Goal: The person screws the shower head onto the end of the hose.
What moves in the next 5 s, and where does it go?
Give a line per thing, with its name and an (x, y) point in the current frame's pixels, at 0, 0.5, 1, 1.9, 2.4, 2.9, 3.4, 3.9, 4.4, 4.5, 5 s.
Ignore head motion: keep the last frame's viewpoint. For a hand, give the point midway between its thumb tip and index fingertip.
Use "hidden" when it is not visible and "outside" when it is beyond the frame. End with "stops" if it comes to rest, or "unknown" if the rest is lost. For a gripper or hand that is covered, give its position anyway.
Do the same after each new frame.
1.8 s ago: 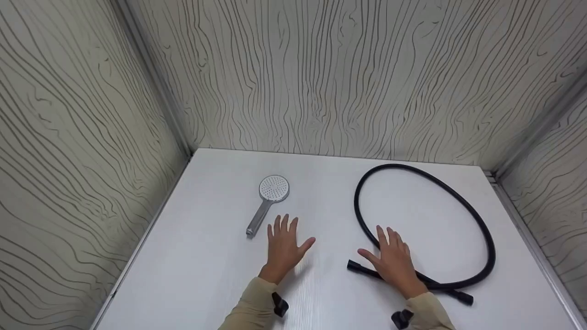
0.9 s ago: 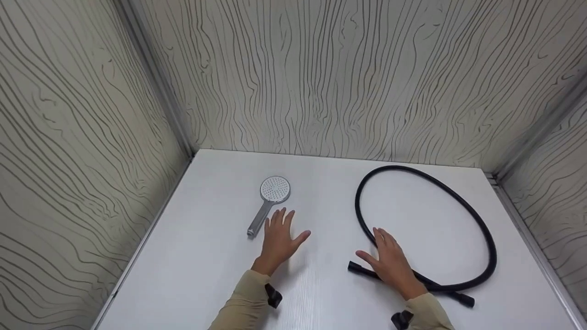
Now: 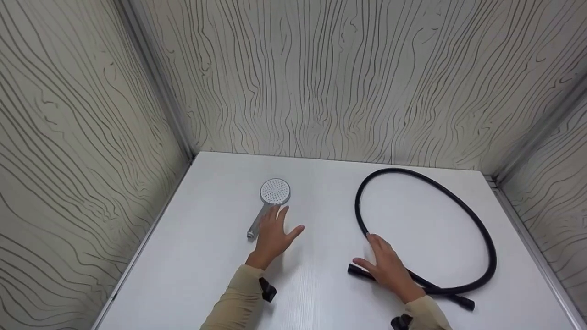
left hand: (302, 224) (299, 222) (296, 220) (286, 221) (280, 223) (279, 223) (277, 224) (274, 223) (271, 226) (271, 226) (266, 225)
right hand: (368, 253) (365, 255) (364, 257) (363, 265) (362, 270) (360, 274) (359, 282) stops

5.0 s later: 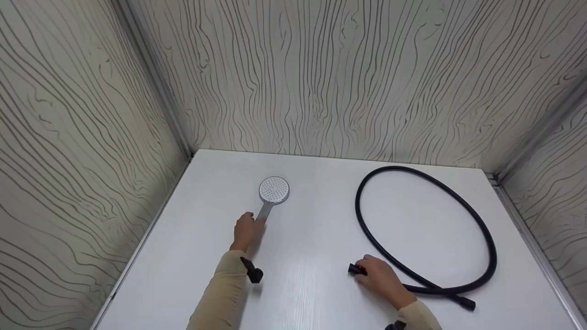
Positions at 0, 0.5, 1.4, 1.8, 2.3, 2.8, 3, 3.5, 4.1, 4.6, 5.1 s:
left hand: (265, 224) (264, 225) (275, 234) (274, 233) (276, 234) (279, 231) (279, 230) (279, 225) (280, 225) (284, 220) (286, 219)
right hand: (362, 281) (363, 281) (363, 281) (363, 281) (362, 279) (363, 278) (362, 277) (361, 277) (361, 275) (361, 273) (359, 269)

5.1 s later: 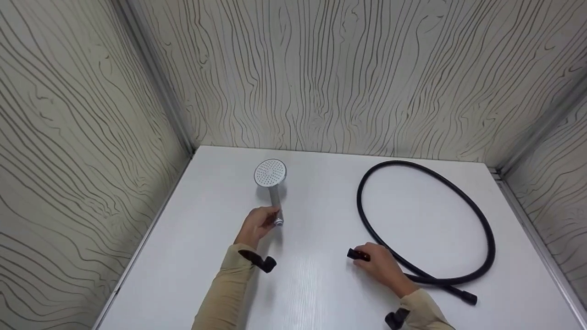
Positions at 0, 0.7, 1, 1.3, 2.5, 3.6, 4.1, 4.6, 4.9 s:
chrome shower head: (272, 185) (270, 188) (270, 192) (268, 195) (272, 203) (279, 204) stops
left hand: (287, 215) (292, 217) (295, 219) (295, 222) (304, 230) (314, 231) stops
right hand: (360, 264) (358, 263) (357, 262) (356, 261) (349, 258) (338, 255) stops

